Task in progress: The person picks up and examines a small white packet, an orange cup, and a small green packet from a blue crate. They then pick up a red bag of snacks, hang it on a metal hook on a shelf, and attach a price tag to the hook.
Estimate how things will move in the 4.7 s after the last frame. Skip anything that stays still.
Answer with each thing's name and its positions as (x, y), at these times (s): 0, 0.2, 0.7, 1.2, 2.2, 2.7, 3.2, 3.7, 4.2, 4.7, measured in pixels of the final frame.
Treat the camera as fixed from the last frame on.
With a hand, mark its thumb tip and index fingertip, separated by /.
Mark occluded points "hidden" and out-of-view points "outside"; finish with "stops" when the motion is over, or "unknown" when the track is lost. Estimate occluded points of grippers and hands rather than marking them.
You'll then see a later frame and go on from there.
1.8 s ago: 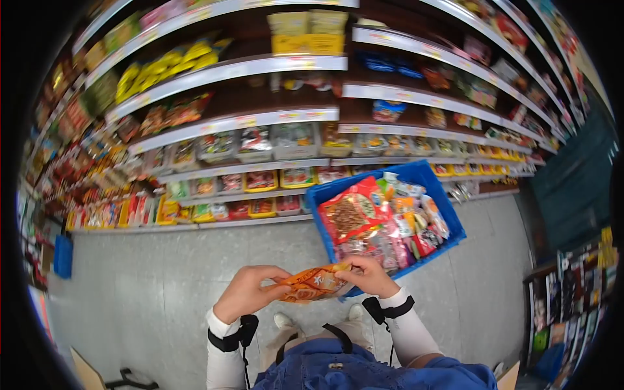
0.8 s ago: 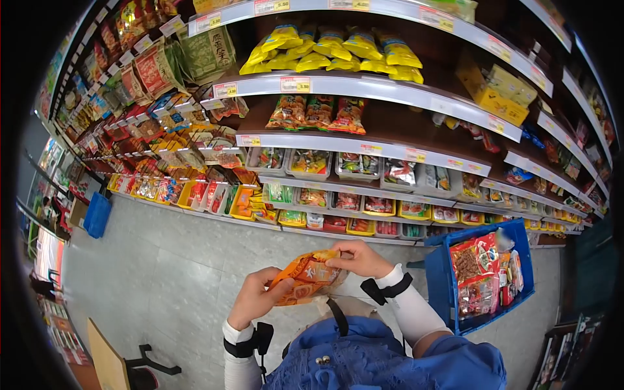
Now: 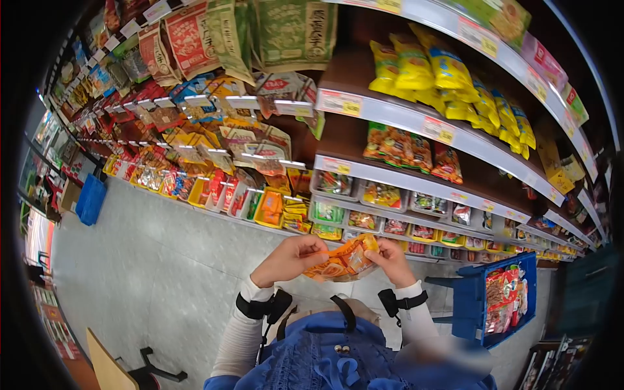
orange snack pouch: (343, 260) (282, 252) (193, 214) (168, 170) (145, 161) (125, 180) (110, 183) (111, 163) (116, 164) (124, 163)
left hand: (325, 258)/(326, 256) (258, 245)/(260, 244) (171, 185)/(174, 185) (135, 160)/(140, 152) (137, 151)/(141, 155) (118, 166)/(124, 170) (106, 167)/(110, 167) (108, 154)/(111, 153) (114, 153)/(119, 152) (120, 148)/(122, 147)
right hand: (365, 252)/(366, 251) (307, 242)/(309, 242) (214, 214)/(215, 212) (183, 163)/(184, 167) (146, 161)/(146, 162) (123, 186)/(126, 184) (107, 188)/(109, 188) (111, 158)/(114, 157) (114, 160)/(116, 161) (121, 160)/(123, 160)

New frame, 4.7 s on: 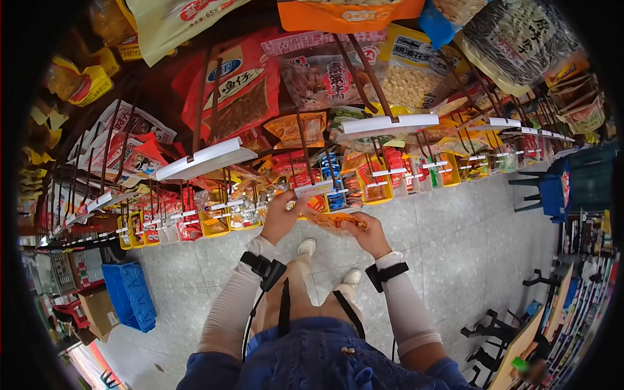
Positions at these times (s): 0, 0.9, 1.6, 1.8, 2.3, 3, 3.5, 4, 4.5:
orange snack pouch: (335, 222) (316, 186) (308, 171) (305, 167) (303, 144) stops
left hand: (306, 201)/(306, 196) (304, 206)/(302, 208) (303, 205)/(301, 206) (304, 199)/(306, 198) (287, 157)/(304, 158) (311, 200)/(318, 202) (415, 265)/(415, 256) (448, 295)/(448, 285) (493, 237)/(491, 230)
right hand: (344, 223)/(344, 219) (329, 183)/(325, 178) (326, 175)/(324, 172) (324, 169)/(322, 167) (322, 141)/(318, 133) (357, 216)/(351, 206) (460, 274)/(455, 260) (495, 300)/(494, 288) (526, 273)/(525, 266)

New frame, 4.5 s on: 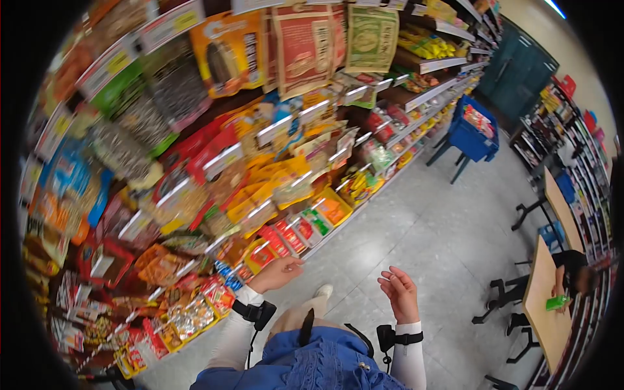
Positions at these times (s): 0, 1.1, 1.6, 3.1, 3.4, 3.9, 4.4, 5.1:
red dried-fish snack pouch: (473, 116) (473, 116) (473, 116) (473, 116) (473, 116) (474, 117) (475, 116) (484, 107)
left hand: (300, 272)/(302, 264) (419, 166)/(415, 164) (454, 149)/(451, 148) (471, 110)/(469, 111) (478, 110)/(475, 110) stops
right hand: (394, 277)/(391, 268) (468, 163)/(464, 161) (488, 161)/(485, 160) (492, 119)/(489, 118) (488, 122)/(486, 122) (481, 124)/(479, 126) (479, 123)/(479, 124) (489, 115)/(487, 114)

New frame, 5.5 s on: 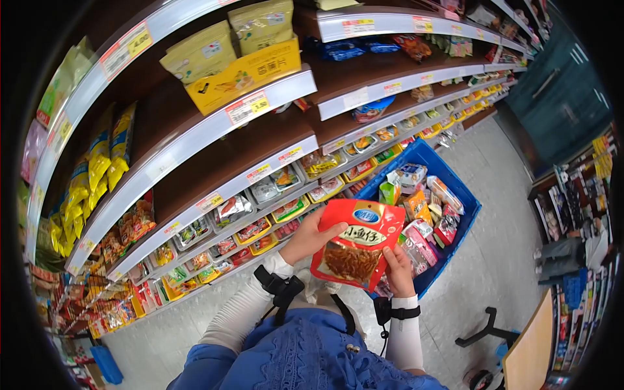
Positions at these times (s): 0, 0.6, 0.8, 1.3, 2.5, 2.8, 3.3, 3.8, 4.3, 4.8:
red dried-fish snack pouch: (357, 243) (255, 279) (202, 292) (150, 311) (93, 332) (82, 327) (80, 336) (82, 346) (73, 335) (68, 330)
left hand: (345, 226)/(341, 208) (232, 257)/(248, 256) (182, 280)/(197, 274) (143, 302)/(149, 297) (88, 327)/(91, 327) (75, 321)/(77, 319) (76, 332)/(80, 334) (76, 342)/(79, 342) (68, 333)/(72, 332) (64, 329)/(69, 329)
right hand: (388, 248)/(381, 241) (299, 280)/(294, 271) (249, 294)/(247, 288) (180, 313)/(183, 314) (101, 333)/(102, 328) (89, 329)/(92, 328) (83, 340)/(83, 335) (87, 353)/(87, 349) (77, 341)/(77, 338) (71, 335)/(72, 332)

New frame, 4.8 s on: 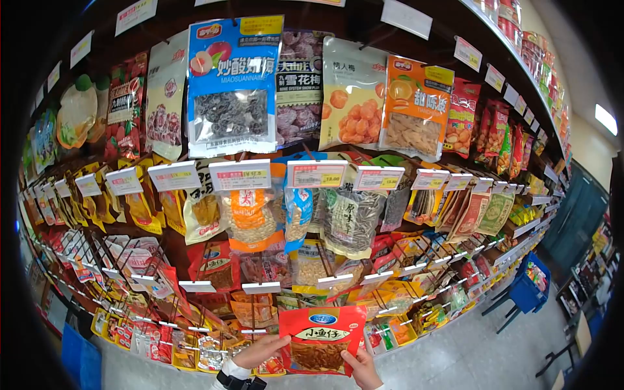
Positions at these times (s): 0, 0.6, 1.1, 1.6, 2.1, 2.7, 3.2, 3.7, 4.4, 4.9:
red dried-fish snack pouch: (321, 339) (304, 346) (253, 343) (229, 352) (218, 337) (227, 330) (228, 323) (232, 321) (251, 332) (256, 331)
left hand: (287, 335)/(292, 340) (266, 343)/(277, 348) (218, 336)/(225, 348) (206, 341)/(206, 349) (200, 320)/(209, 329) (211, 310)/(219, 314) (213, 303)/(222, 303) (215, 304)/(222, 308) (208, 293)/(200, 284) (199, 297)/(210, 293)
right hand: (345, 352)/(342, 347) (326, 358)/(324, 352) (268, 358)/(272, 351) (240, 360)/(243, 356) (235, 339)/(236, 335) (242, 348)/(249, 337) (239, 349)/(256, 328) (245, 342)/(256, 327) (266, 350)/(271, 341) (272, 350)/(278, 340)

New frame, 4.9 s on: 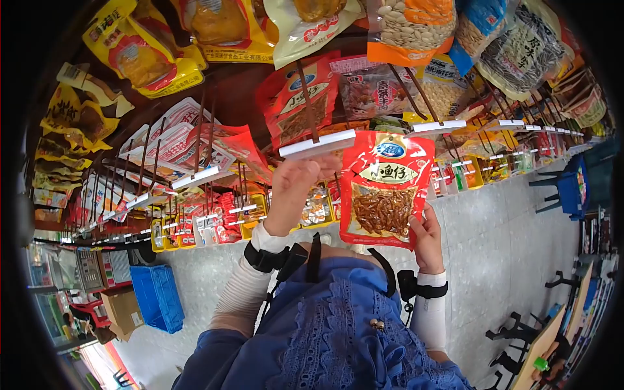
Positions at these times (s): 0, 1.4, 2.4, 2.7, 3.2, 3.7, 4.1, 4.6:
red dried-fish snack pouch: (384, 189) (350, 176) (325, 144) (321, 144) (304, 151) (298, 154) (304, 164) (299, 164)
white price tag holder: (317, 144) (334, 153) (337, 165) (338, 165) (337, 161) (334, 152) (330, 129) (327, 130)
left hand: (314, 166)/(328, 151) (301, 164)/(300, 144) (302, 147)/(308, 143) (304, 147)/(308, 143) (283, 152)/(287, 148) (282, 149)/(285, 139) (278, 148)/(278, 138) (277, 145)/(272, 134)
right hand: (412, 217)/(415, 199) (385, 199)/(387, 182) (353, 164)/(357, 157) (355, 167)/(357, 160) (351, 169)/(350, 161) (338, 181)/(336, 156) (351, 161)/(342, 132) (348, 168)/(342, 134)

